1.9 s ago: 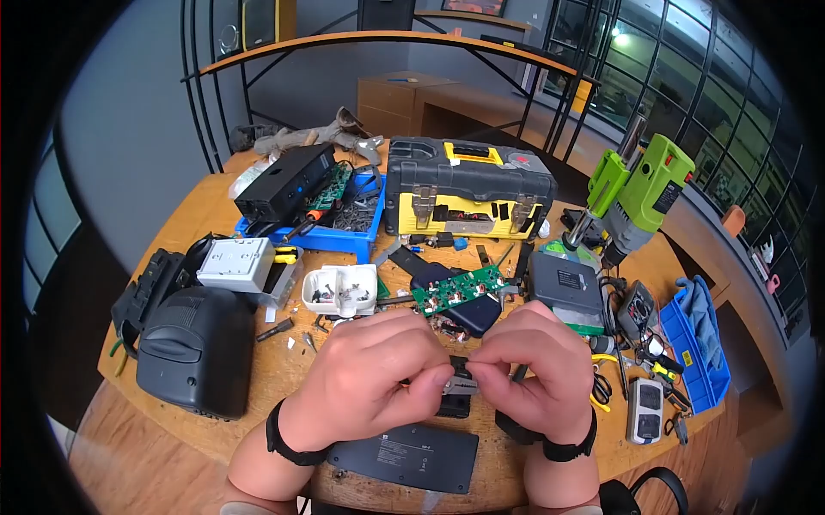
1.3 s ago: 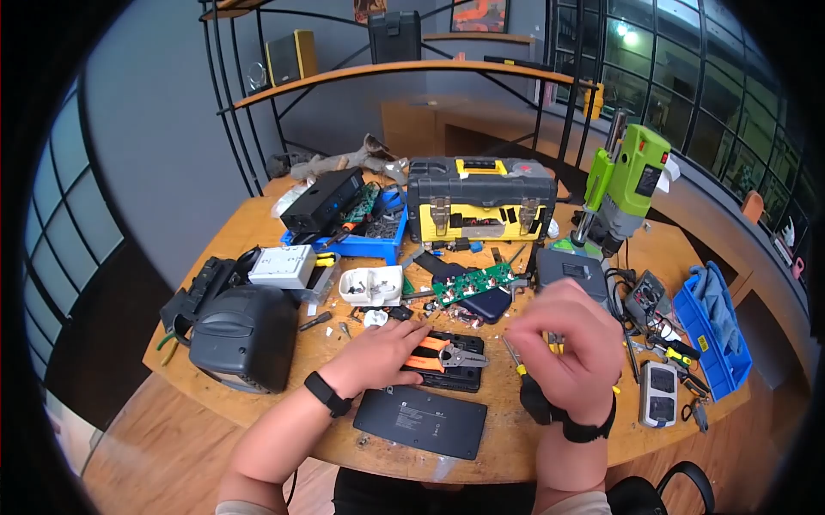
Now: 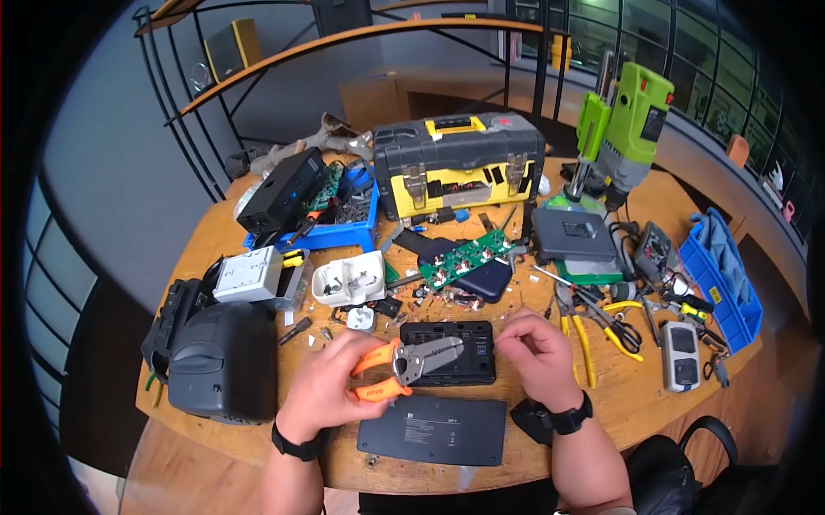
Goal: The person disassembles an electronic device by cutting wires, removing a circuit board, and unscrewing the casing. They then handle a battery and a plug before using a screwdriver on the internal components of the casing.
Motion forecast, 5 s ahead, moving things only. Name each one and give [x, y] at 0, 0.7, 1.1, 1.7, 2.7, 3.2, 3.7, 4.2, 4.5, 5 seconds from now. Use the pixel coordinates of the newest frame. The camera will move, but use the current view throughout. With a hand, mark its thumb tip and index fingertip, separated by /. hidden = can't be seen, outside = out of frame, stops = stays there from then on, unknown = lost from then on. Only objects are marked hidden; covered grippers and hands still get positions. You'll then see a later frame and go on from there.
orange-handled wire stripper: [402, 364] [410, 386] [409, 385] [407, 357] [429, 396] stops
short thin wire: [494, 342] [478, 369] [478, 368] hidden hidden hidden hidden hidden hidden hidden
left hand: [387, 399]/[380, 349] [388, 413]/[388, 366] [386, 409]/[386, 362] [391, 388]/[381, 340] [399, 415]/[414, 367] [399, 426]/[418, 376] stops
right hand: [496, 344]/[497, 340] [481, 373]/[481, 365] [480, 372]/[481, 363] [474, 392]/[476, 385] [453, 408]/[459, 406] [454, 415]/[458, 410] [462, 398]/[465, 398] [456, 393]/[465, 394] [456, 396]/[465, 396] [461, 391]/[470, 388]

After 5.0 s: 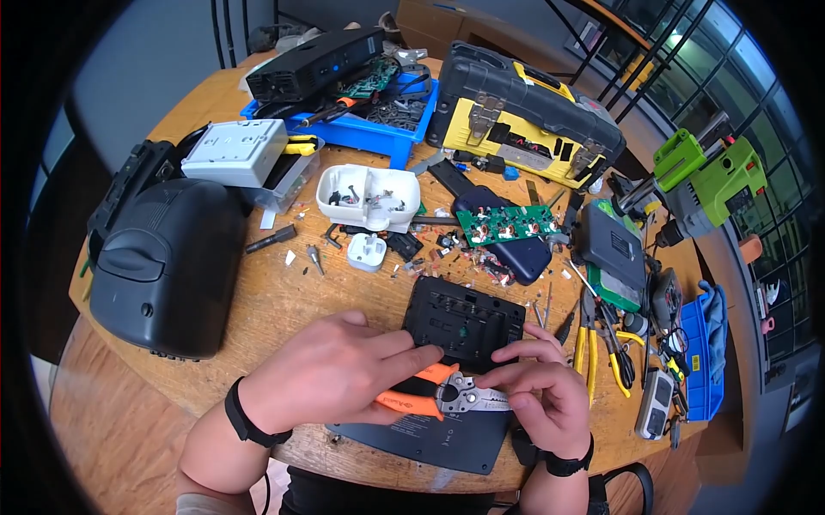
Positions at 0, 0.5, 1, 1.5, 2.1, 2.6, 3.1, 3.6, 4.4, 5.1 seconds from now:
orange-handled wire stripper: [449, 391] [449, 387] [448, 385] [446, 364] [447, 363] [450, 372] stops
short thin wire: hidden hidden hidden hidden [524, 378] [516, 379] [508, 378] [507, 378] [508, 378] hidden
left hand: [389, 411]/[434, 356] [397, 404]/[429, 352] [394, 403]/[425, 351] [394, 389]/[419, 335] [396, 392]/[417, 319] [397, 402]/[426, 328] [397, 403]/[424, 330] stops
right hand: [502, 397]/[512, 395] [508, 390]/[515, 393] [505, 390]/[512, 393] [556, 373]/[556, 369] [525, 378]/[533, 373] [508, 379]/[518, 374] [502, 379]/[511, 371] stops

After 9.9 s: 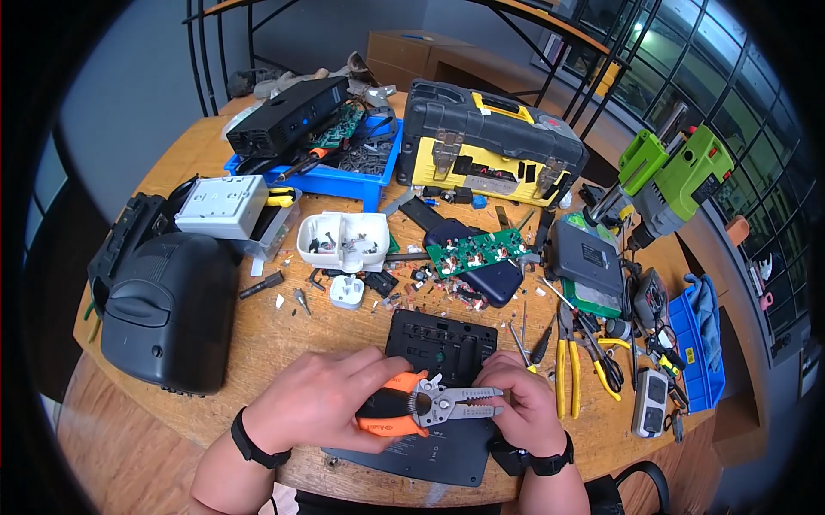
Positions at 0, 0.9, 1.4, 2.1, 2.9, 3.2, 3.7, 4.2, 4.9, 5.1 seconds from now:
right hand: [471, 402]/[476, 392] [471, 404]/[474, 393] [471, 404]/[475, 392] [476, 409]/[480, 399] [467, 410]/[474, 401] [468, 409]/[472, 400] [472, 408]/[473, 398] [471, 410]/[472, 394] [479, 384]/[481, 375] [477, 386]/[480, 376]

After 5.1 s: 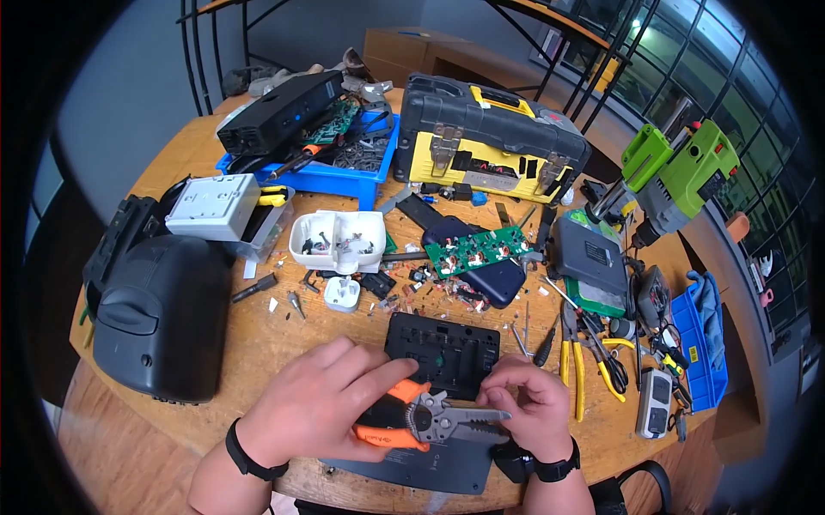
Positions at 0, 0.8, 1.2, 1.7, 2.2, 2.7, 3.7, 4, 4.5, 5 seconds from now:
orange-handled wire stripper: [429, 417] [415, 372] [417, 371] [419, 376] [421, 378] [409, 347] [403, 340] [402, 340] [408, 349] [398, 336]
left hand: [382, 436]/[404, 368] [369, 405]/[392, 323] [379, 407]/[398, 325] [378, 409]/[400, 333] [375, 411]/[400, 333] [372, 392]/[379, 304] [366, 391]/[374, 300] [366, 390]/[372, 298] [370, 391]/[376, 305] [369, 390]/[370, 308]
right hand: [480, 392]/[483, 383] [489, 395]/[500, 389] [463, 429]/[476, 424] [459, 427]/[472, 423] [463, 433]/[478, 427] [482, 405]/[490, 396] [474, 403]/[469, 394] [472, 403]/[469, 394] [473, 400]/[478, 396] [491, 377]/[498, 380]

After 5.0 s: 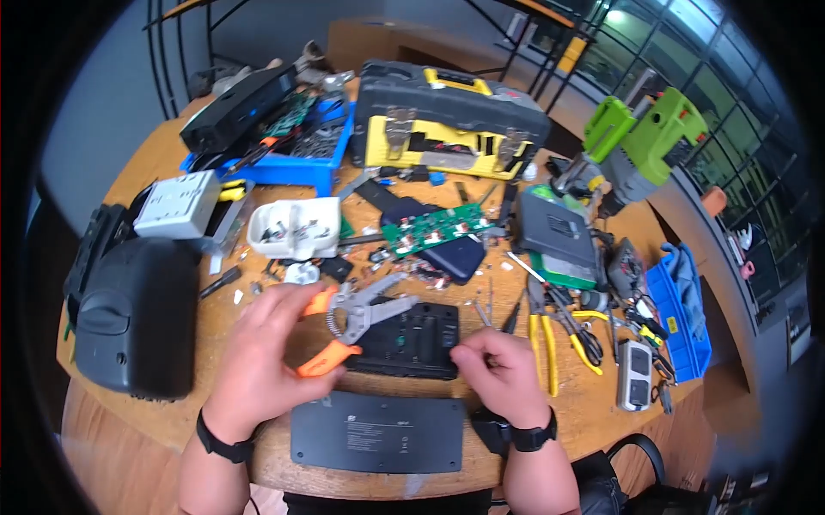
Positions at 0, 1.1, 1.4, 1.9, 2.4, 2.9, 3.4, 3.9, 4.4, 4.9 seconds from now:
orange-handled wire stripper: [352, 315] [251, 403] [257, 400] [253, 394] [254, 382] [254, 386] [255, 394] [251, 389] [257, 392] [257, 388]
left hand: [329, 372]/[321, 289] [255, 448]/[226, 391] [263, 442]/[231, 388] [263, 428]/[222, 380] [269, 414]/[231, 368] [271, 420]/[233, 372] [266, 444]/[233, 384] [265, 443]/[226, 371] [256, 436]/[233, 383] [258, 435]/[243, 369]
right hand: [450, 353]/[458, 356] [554, 353]/[553, 361] [648, 366]/[645, 365] [656, 431]/[669, 426] [644, 439]/[663, 415] [624, 402]/[633, 389] [593, 346]/[592, 336] [593, 351]/[594, 339] [603, 362]/[606, 355] [599, 370]/[601, 365]

